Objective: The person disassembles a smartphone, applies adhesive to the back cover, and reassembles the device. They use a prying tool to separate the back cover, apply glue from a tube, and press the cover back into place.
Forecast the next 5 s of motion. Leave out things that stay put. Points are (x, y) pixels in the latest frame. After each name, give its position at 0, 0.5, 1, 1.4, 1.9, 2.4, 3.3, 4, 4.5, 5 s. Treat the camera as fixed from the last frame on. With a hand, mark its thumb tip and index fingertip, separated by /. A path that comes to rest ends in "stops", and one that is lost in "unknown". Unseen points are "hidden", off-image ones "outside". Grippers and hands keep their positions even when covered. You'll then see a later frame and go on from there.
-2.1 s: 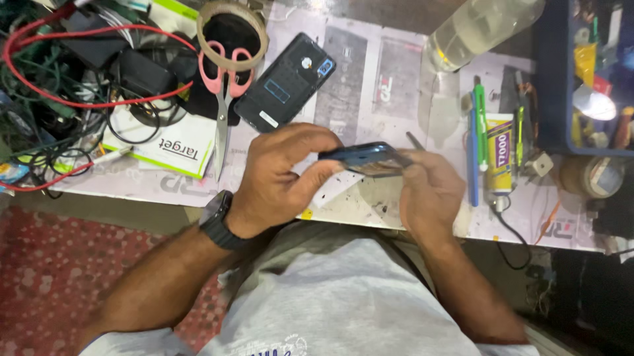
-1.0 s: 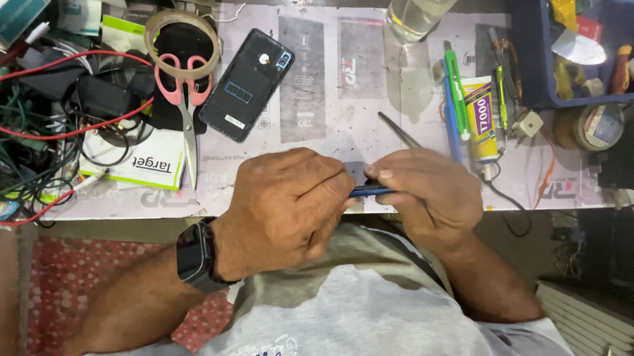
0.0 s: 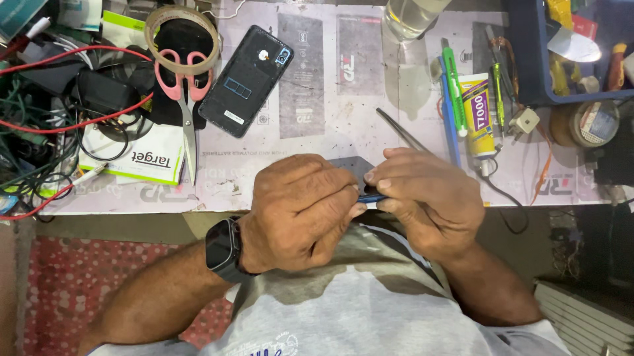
blue smartphone without back cover: (365, 197) (333, 169) (327, 162) (326, 164) (335, 164) (340, 166) (361, 166) (324, 171) (315, 170) (308, 169)
left hand: (365, 204)/(359, 190) (314, 170)/(313, 154) (318, 171)/(311, 152) (319, 174)/(308, 159) (318, 174)/(307, 158) (321, 174)/(310, 163) (350, 169)/(357, 159) (309, 184)/(300, 171) (308, 182)/(296, 171) (304, 180)/(293, 167)
right hand: (380, 201)/(386, 186) (355, 183)/(357, 171) (342, 172)/(349, 155) (340, 173)/(346, 158) (367, 175)/(368, 150) (389, 174)/(386, 162) (364, 167)/(370, 161) (364, 170)/(367, 163) (355, 176)/(357, 163) (320, 179)/(321, 162)

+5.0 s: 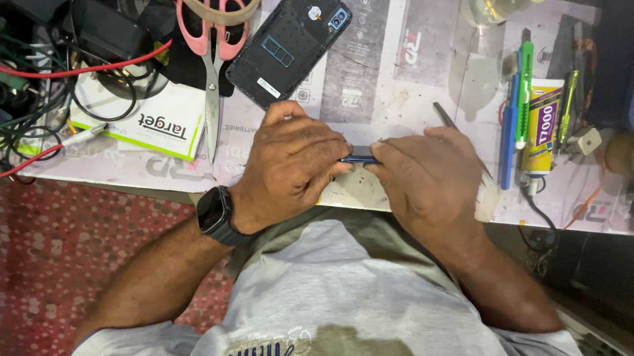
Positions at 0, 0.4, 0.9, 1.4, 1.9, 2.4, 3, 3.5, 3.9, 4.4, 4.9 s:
blue smartphone without back cover: (361, 156) (359, 157) (401, 170) (440, 197) (441, 187) (390, 164) (381, 158) (397, 164) (411, 167) (410, 164) (429, 185)
left hand: (354, 168)/(344, 151) (355, 171)/(345, 156) (395, 193)/(389, 162) (441, 217)/(443, 186) (436, 196)/(430, 173) (379, 172)/(379, 152) (367, 163)/(364, 154) (374, 171)/(374, 158) (406, 176)/(404, 164) (403, 168)/(406, 161) (406, 185)/(404, 173)
right hand: (370, 169)/(380, 151) (368, 168)/(378, 154) (445, 162)/(450, 147) (458, 206)/(469, 187) (443, 195)/(463, 167) (395, 171)/(413, 159) (388, 168)/(402, 155) (422, 179)/(431, 162) (417, 178)/(427, 165) (417, 175)/(428, 163) (468, 214)/(466, 191)

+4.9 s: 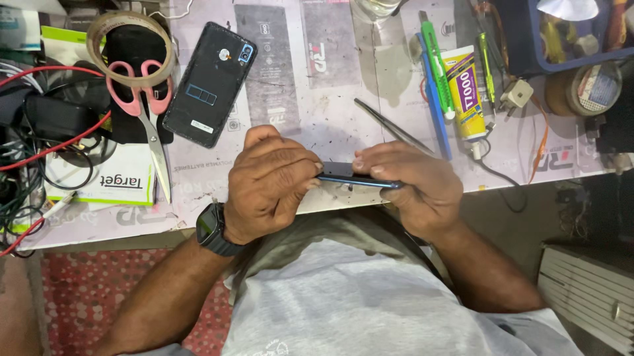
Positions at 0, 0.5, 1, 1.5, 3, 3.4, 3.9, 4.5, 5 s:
blue smartphone without back cover: (342, 175) (350, 159) (341, 156) (321, 169) (327, 159) (333, 158) (342, 156) (343, 134) (333, 115)
left hand: (323, 180)/(317, 170) (326, 165)/(327, 150) (314, 163)/(328, 139) (314, 174)/(309, 157) (311, 170)/(307, 157) (312, 167)/(308, 156) (311, 164)/(305, 154) (286, 137)/(296, 134) (282, 57)/(309, 54)
right hand: (382, 192)/(376, 173) (358, 170)/(368, 142) (360, 161)/(360, 140) (327, 172)/(335, 159) (351, 173)/(353, 155) (360, 165)/(362, 155) (394, 162)/(388, 151) (401, 124)/(393, 118) (350, 122)/(359, 78)

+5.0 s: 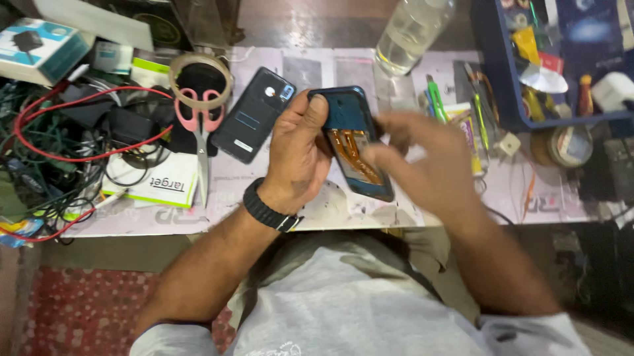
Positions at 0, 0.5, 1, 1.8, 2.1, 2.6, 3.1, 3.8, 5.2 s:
blue smartphone without back cover: (351, 144) (345, 137) (320, 127) (306, 153) (304, 158) (302, 156) (306, 154) (306, 155) (323, 144)
left hand: (315, 100)/(334, 99) (292, 91)/(324, 93) (299, 98)/(334, 78) (273, 107)/(310, 124) (265, 111)/(306, 126) (266, 111)/(307, 124) (280, 116)/(311, 121) (287, 114)/(316, 117) (311, 106)/(324, 104)
right hand: (364, 150)/(372, 118) (360, 160)/(360, 147) (328, 184)/(340, 148) (316, 191)/(323, 162) (310, 204)/(320, 170) (305, 215)/(319, 170) (321, 166)/(323, 165) (322, 154)/(324, 150) (350, 138)/(349, 135)

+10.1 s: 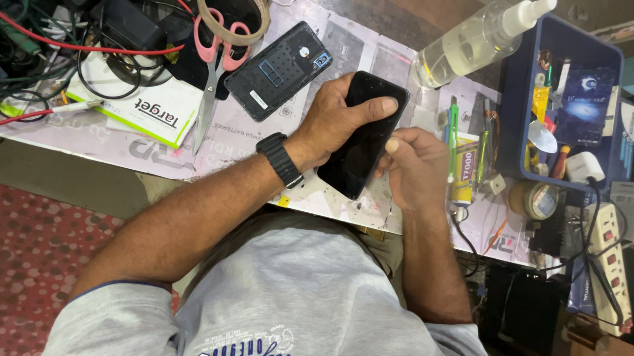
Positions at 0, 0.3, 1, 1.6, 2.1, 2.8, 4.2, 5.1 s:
blue smartphone without back cover: (363, 134) (364, 141) (370, 146) (364, 138) (375, 136) (388, 166) (385, 148) (380, 141)
left hand: (390, 105)/(384, 99) (389, 102)/(388, 104) (403, 112)/(397, 111) (388, 93)/(385, 94) (368, 85)/(377, 71) (356, 161)/(362, 142) (333, 117)/(344, 102) (338, 88)/(342, 94)
right hand: (391, 142)/(389, 141) (395, 138)/(391, 139) (404, 136)/(397, 143) (384, 149)/(378, 141) (379, 193)/(392, 178) (413, 187)/(423, 173) (416, 194)/(441, 175) (435, 195)/(444, 161)

